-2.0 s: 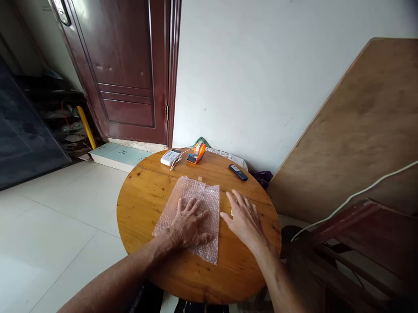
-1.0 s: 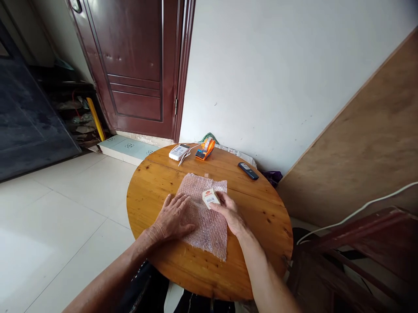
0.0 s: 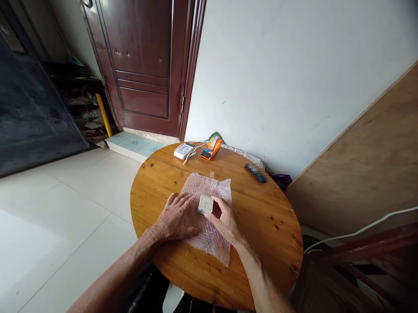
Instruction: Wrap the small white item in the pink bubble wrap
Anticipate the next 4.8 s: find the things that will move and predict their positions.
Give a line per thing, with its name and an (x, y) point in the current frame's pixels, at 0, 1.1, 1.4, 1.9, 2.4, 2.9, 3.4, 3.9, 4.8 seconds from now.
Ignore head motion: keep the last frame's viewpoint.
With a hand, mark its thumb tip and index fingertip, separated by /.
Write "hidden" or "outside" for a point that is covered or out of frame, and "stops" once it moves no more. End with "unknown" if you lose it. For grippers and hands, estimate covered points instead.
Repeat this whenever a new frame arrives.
pink bubble wrap sheet: (207, 217) (209, 217) (209, 217) (214, 199) (213, 198) (212, 199) (213, 199) (212, 194) (210, 193)
left hand: (198, 233)/(198, 197) (183, 234)/(189, 237) (183, 237)/(189, 238) (197, 205)/(198, 209) (203, 196)/(201, 198) (204, 197)/(203, 199) (203, 199)/(202, 199) (202, 198)/(200, 197) (192, 197)/(189, 198)
right hand: (208, 212)/(207, 198) (209, 213)/(210, 194) (210, 213)/(209, 199) (232, 205)/(218, 193) (219, 206)/(222, 210) (219, 202)/(222, 211) (221, 205)/(223, 208) (209, 211)/(204, 207) (202, 209)/(201, 203)

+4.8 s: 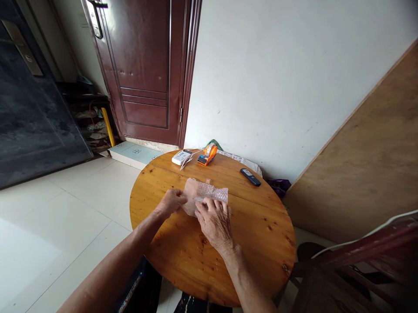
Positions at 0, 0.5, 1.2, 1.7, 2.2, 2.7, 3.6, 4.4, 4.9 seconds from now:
pink bubble wrap sheet: (203, 195) (212, 193) (214, 204) (214, 205) (213, 204) (209, 199) stops
left hand: (188, 200)/(185, 201) (197, 210)/(204, 211) (204, 212)/(206, 207) (204, 212)/(207, 208) (205, 213)/(208, 207) (207, 213)/(209, 207) (203, 214)/(207, 200) (204, 216)/(208, 196) (204, 216)/(212, 206)
right hand: (197, 211)/(196, 205) (205, 215)/(200, 210) (221, 210)/(235, 201) (220, 212)/(229, 207) (219, 211)/(224, 218) (211, 206)/(212, 208) (213, 212)/(214, 207) (212, 202)/(206, 202) (213, 200)/(209, 198)

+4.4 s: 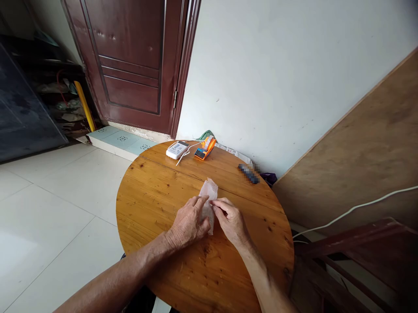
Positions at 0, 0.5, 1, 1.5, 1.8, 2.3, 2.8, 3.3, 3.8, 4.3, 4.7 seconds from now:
pink bubble wrap sheet: (208, 203) (209, 202) (208, 200) (207, 199) (210, 198) (208, 215) (206, 223) (207, 218) (207, 215) (206, 215) (205, 212)
left hand: (205, 220)/(209, 197) (205, 220)/(214, 208) (206, 221)/(213, 214) (205, 220)/(214, 209) (203, 218)/(211, 212) (203, 218)/(204, 196) (201, 219)/(204, 211) (209, 220)/(207, 209) (207, 215)/(199, 190) (206, 211)/(200, 189) (206, 207)/(200, 190)
right hand: (215, 205)/(207, 204) (214, 201)/(210, 198) (221, 196)/(220, 192) (203, 190)/(206, 191) (210, 192)/(207, 185) (212, 213)/(207, 212) (207, 234)/(203, 218) (212, 210)/(208, 210) (208, 198)/(209, 206) (208, 200)/(207, 205) (209, 198)/(206, 201)

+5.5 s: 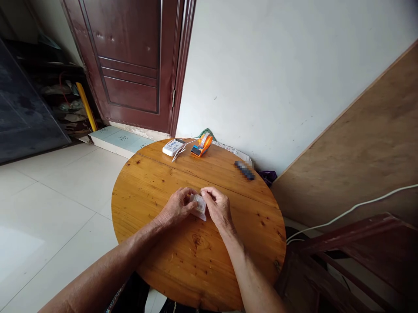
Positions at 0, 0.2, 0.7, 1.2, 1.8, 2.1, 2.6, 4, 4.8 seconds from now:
left hand: (195, 203)/(198, 195) (196, 202)/(197, 196) (196, 202)/(197, 195) (194, 201)/(196, 195) (196, 199)/(195, 195) (194, 196)/(194, 187) (190, 197)/(192, 194) (196, 208)/(201, 204) (195, 207)/(198, 203)
right hand: (203, 191)/(201, 193) (202, 194)/(198, 196) (203, 195)/(198, 198) (204, 202)/(196, 200) (206, 203)/(197, 200) (215, 196)/(209, 196) (213, 196)/(210, 194) (205, 187)/(203, 185) (206, 198)/(199, 195)

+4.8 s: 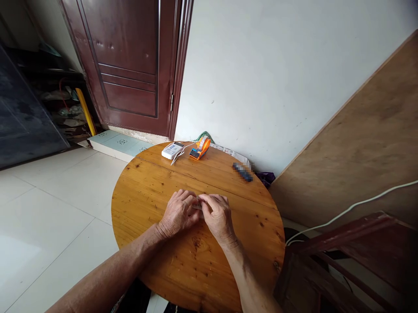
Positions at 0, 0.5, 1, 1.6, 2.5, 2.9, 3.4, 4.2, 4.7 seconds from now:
right hand: (204, 200)/(198, 198) (206, 202)/(197, 198) (204, 202)/(195, 198) (208, 202)/(200, 195) (213, 198)/(209, 194) (209, 194)/(208, 191) (202, 185)/(204, 179) (206, 206)/(194, 197) (208, 204)/(198, 197)

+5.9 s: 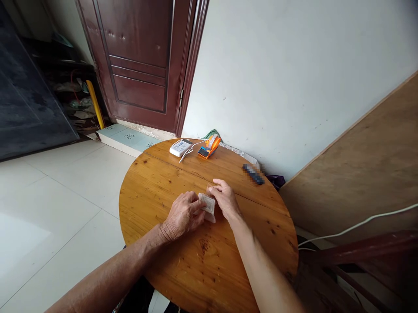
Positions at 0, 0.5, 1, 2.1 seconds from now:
right hand: (209, 187)/(211, 180) (214, 197)/(210, 190) (214, 205)/(206, 202) (218, 205)/(209, 204)

